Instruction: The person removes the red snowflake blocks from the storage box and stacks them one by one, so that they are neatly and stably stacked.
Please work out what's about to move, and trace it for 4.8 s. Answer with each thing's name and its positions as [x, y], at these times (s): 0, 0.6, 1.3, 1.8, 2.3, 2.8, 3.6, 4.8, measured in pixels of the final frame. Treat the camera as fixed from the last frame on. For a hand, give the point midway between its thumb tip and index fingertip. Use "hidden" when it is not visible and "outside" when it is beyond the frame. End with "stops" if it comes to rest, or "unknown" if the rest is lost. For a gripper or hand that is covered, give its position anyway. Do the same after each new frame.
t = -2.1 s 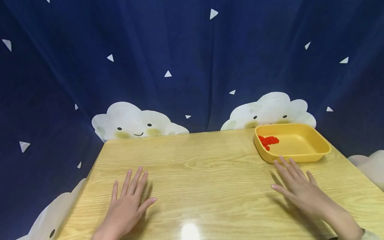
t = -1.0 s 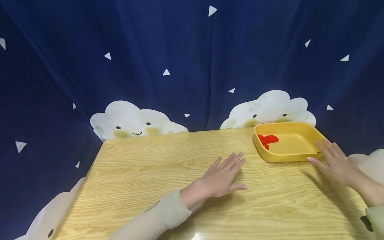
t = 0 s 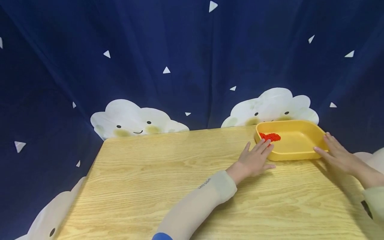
yellow plastic storage box: [292, 141] [288, 143] [270, 151] [256, 159] [240, 167] [228, 173] [214, 178] [213, 179]
left hand: [276, 155] [269, 159] [247, 170] [233, 182] [215, 194] [202, 201] [185, 206] [183, 206]
right hand: [322, 142] [319, 147] [302, 160] [288, 169] [273, 179] [263, 189] [251, 200] [222, 176]

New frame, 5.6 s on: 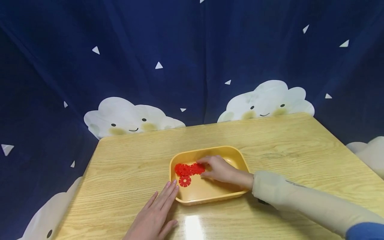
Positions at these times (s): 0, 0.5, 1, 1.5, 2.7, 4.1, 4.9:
red snowflake block: [200, 168] [201, 169] [204, 168] [233, 153] [275, 166] stops
right hand: [200, 169] [199, 169] [203, 168] [233, 155] [274, 167] [216, 157] [197, 171]

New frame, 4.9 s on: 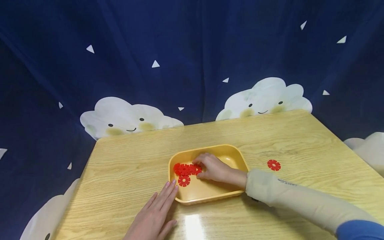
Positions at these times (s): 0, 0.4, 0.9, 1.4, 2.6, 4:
red snowflake block: [196, 169] [197, 171] [199, 169] [216, 161] [274, 162] [273, 165]
right hand: [196, 170] [196, 171] [197, 169] [215, 161] [272, 161] [256, 152]

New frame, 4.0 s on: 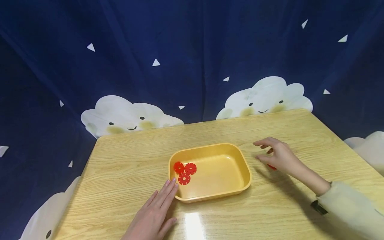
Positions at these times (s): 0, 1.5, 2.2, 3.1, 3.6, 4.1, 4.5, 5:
red snowflake block: [190, 169] [190, 169] [192, 169] [209, 161] [236, 153] [268, 156] [274, 162] [273, 162]
right hand: [256, 151] [191, 170] [191, 168] [209, 160] [237, 153] [267, 155] [273, 161] [273, 162]

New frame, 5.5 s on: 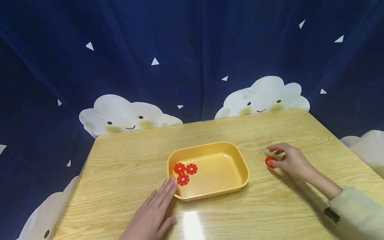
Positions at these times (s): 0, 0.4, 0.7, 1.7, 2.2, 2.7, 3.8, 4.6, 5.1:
red snowflake block: [191, 169] [191, 169] [191, 169] [191, 169] [191, 169] [192, 169] [234, 150] [273, 160] [272, 161]
right hand: [269, 156] [248, 149] [226, 153] [195, 168] [194, 169] [195, 168] [238, 150] [276, 160] [276, 161]

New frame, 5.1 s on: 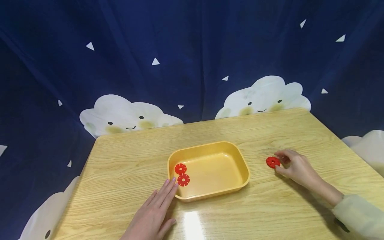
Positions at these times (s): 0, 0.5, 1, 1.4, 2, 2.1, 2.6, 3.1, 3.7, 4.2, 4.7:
red snowflake block: [184, 180] [184, 180] [184, 180] [184, 180] [184, 180] [184, 180] [184, 180] [184, 180] [185, 180] [195, 166] [218, 153]
right hand: [277, 161] [277, 160] [262, 155] [233, 153] [192, 173] [190, 175] [185, 179] [186, 179] [188, 178] [197, 166] [222, 154]

